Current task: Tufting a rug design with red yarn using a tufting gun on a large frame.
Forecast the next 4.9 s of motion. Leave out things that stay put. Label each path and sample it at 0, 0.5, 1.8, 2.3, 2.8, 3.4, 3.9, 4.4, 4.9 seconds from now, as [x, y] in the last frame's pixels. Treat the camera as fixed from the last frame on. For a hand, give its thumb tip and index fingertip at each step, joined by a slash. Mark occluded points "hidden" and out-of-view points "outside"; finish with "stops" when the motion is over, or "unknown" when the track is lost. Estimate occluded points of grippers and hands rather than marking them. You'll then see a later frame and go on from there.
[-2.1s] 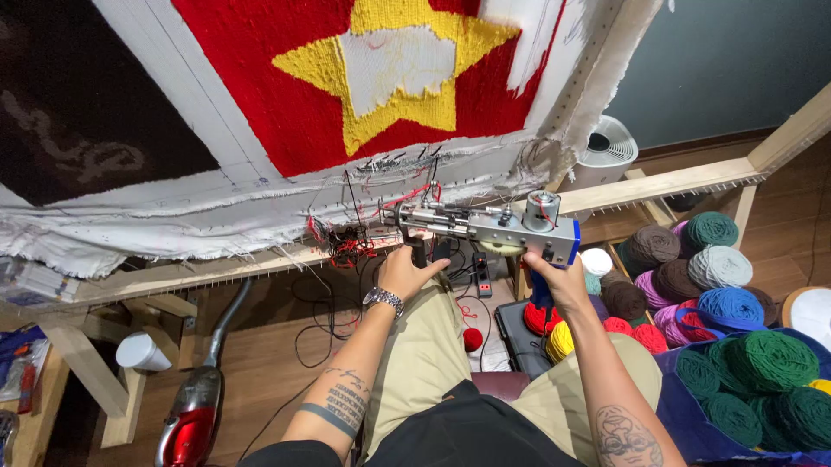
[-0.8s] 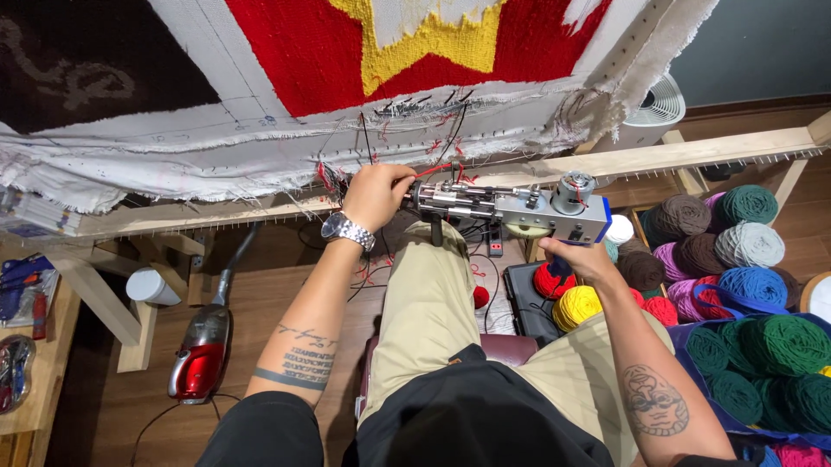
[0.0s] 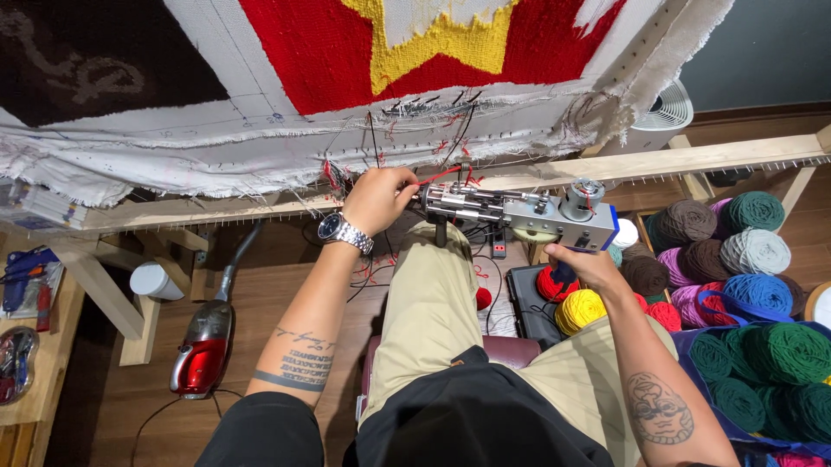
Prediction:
silver and blue tufting gun: [526, 214] [530, 216] [539, 226] [534, 234] [547, 221] [633, 217] [678, 241] [682, 244] [667, 239]
left hand: [411, 189]/[415, 186] [414, 186]/[418, 185] [463, 228]/[463, 226] [457, 239]/[453, 237] [466, 236]/[462, 235] [554, 225]/[543, 229] [584, 237]/[573, 246] [597, 233]/[583, 243] [578, 233]/[553, 224]
right hand: [548, 253]/[560, 260] [548, 259]/[559, 260] [553, 263]/[567, 274] [558, 269]/[571, 289] [574, 257]/[585, 274] [656, 261]/[663, 273] [691, 282]/[697, 295] [685, 286]/[692, 294] [677, 284]/[674, 290]

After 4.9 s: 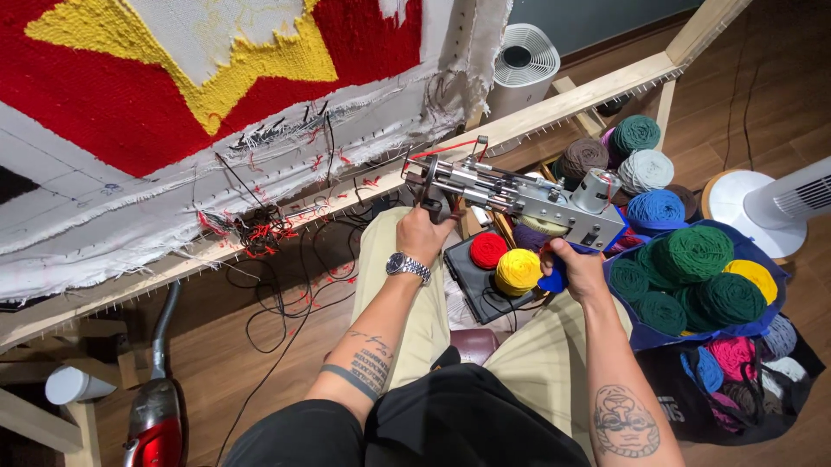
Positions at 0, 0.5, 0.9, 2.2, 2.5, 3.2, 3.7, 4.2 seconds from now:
silver and blue tufting gun: [532, 202] [532, 209] [529, 206] [546, 184] [554, 168] [566, 177] [569, 176] [570, 172]
left hand: [456, 220]/[432, 218] [461, 216]/[450, 228] [462, 228]/[456, 208] [440, 199]/[432, 198] [449, 179]/[439, 177] [484, 197]/[489, 182] [489, 197]/[490, 191] [474, 201]/[471, 189]
right hand: [553, 241]/[554, 247] [555, 254]/[556, 248] [540, 251]/[551, 232] [592, 226]/[560, 235] [605, 218]/[570, 223] [628, 222]/[586, 224] [627, 227]/[588, 229] [618, 218]/[591, 211]

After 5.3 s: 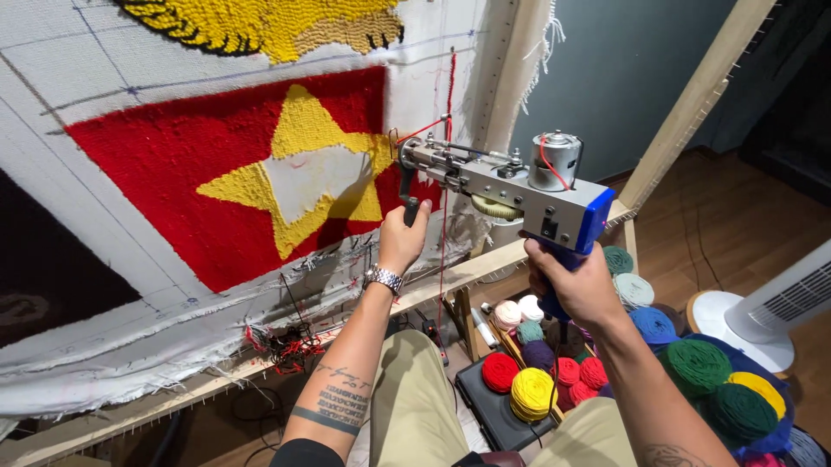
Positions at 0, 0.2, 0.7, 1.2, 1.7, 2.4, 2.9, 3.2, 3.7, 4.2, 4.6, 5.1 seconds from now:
silver and blue tufting gun: [513, 188] [503, 185] [487, 182] [450, 179] [444, 181] [438, 183] stops
left hand: [427, 203]/[418, 230] [418, 197]/[407, 225] [407, 194]/[398, 221] [376, 182]/[371, 202] [365, 185]/[360, 195] [363, 184]/[361, 195] [360, 183]/[357, 194] [360, 185]/[358, 196] [357, 184]/[354, 196] [352, 184]/[349, 194] [353, 181]/[347, 191] [347, 181]/[343, 189]
right hand: [529, 237]/[538, 268] [516, 232]/[525, 263] [497, 224]/[506, 250] [442, 237]/[455, 220] [428, 223]/[437, 240] [428, 228]/[434, 245] stops

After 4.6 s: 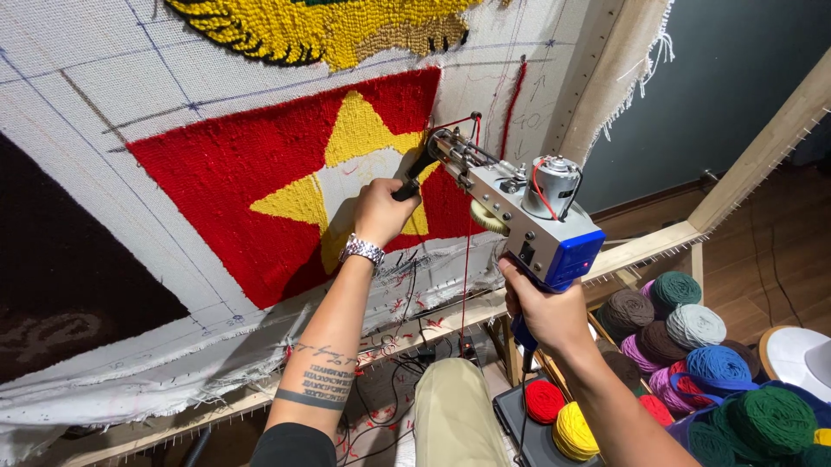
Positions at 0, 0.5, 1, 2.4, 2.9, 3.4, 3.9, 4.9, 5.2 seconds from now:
silver and blue tufting gun: [514, 208] [515, 207] [521, 202] [524, 190] [524, 184] [527, 176] [529, 171] [534, 162] [536, 160]
left hand: [418, 197]/[410, 206] [413, 196]/[407, 206] [409, 192]/[404, 181] [413, 168]/[403, 184] [410, 162]/[400, 178] [409, 153]/[402, 168] [407, 145]/[396, 161] [409, 137]/[396, 146] [410, 130]/[397, 143]
right hand: [506, 266]/[512, 281] [509, 263]/[516, 283] [509, 258]/[516, 279] [510, 248]/[514, 261] [513, 246]/[519, 261] [515, 234]/[521, 258] [517, 233]/[524, 255] [517, 226]/[523, 249] [518, 223]/[524, 251]

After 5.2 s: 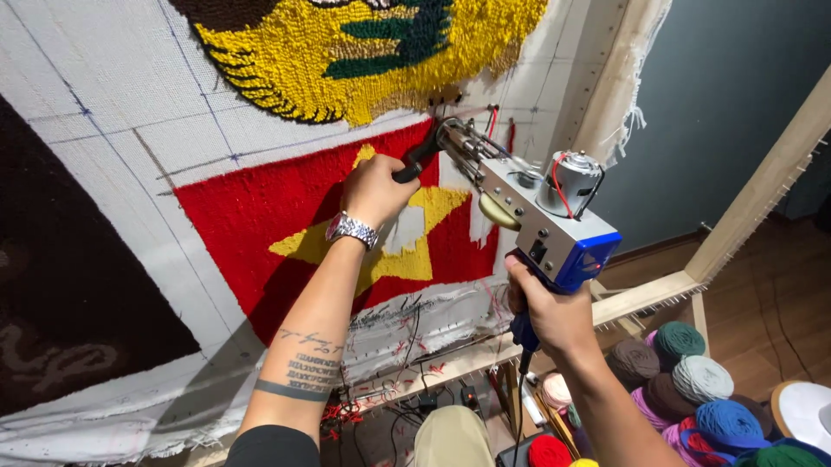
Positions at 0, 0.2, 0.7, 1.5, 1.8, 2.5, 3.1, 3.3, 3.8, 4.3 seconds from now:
silver and blue tufting gun: [526, 206] [529, 204] [588, 221] [656, 261] [623, 266] [573, 263] [530, 243] [499, 248] [512, 254] [516, 254]
left hand: [417, 180]/[406, 190] [422, 178]/[408, 187] [496, 234]/[505, 210] [546, 266]/[549, 266] [531, 288]/[524, 286] [499, 292]/[494, 283] [477, 258]/[472, 251] [454, 249]/[445, 255] [430, 239]/[426, 252] [429, 238]/[427, 250]
right hand: [510, 259]/[515, 283] [516, 260]/[518, 280] [591, 289]/[601, 308] [680, 348]/[677, 326] [651, 346]/[650, 322] [586, 323]/[592, 335] [537, 301]/[546, 301] [514, 316]/[533, 302] [502, 308]/[500, 306] [507, 310]/[505, 308]

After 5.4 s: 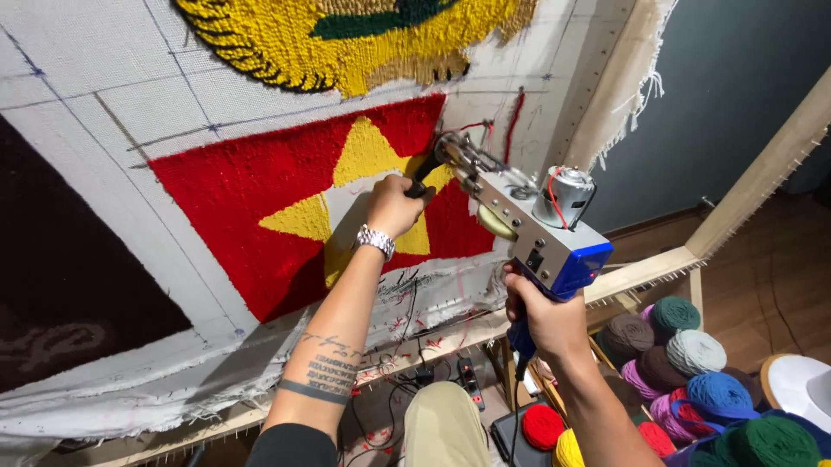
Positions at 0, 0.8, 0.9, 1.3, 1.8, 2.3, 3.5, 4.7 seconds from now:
silver and blue tufting gun: [522, 217] [529, 202] [526, 201] [527, 199] [531, 190] [532, 184] [607, 199] [589, 245]
left hand: [425, 195]/[419, 197] [422, 182]/[419, 176] [420, 183]/[419, 177] [418, 176]/[416, 177] [424, 163]/[413, 163] [425, 153]/[410, 160] [500, 208]/[520, 182] [502, 268]/[497, 266]
right hand: [510, 274]/[508, 271] [511, 264]/[510, 259] [511, 265]/[510, 260] [511, 265]/[509, 257] [511, 258]/[512, 253] [512, 252]/[512, 245] [609, 287]/[612, 273] [605, 328]/[608, 305]

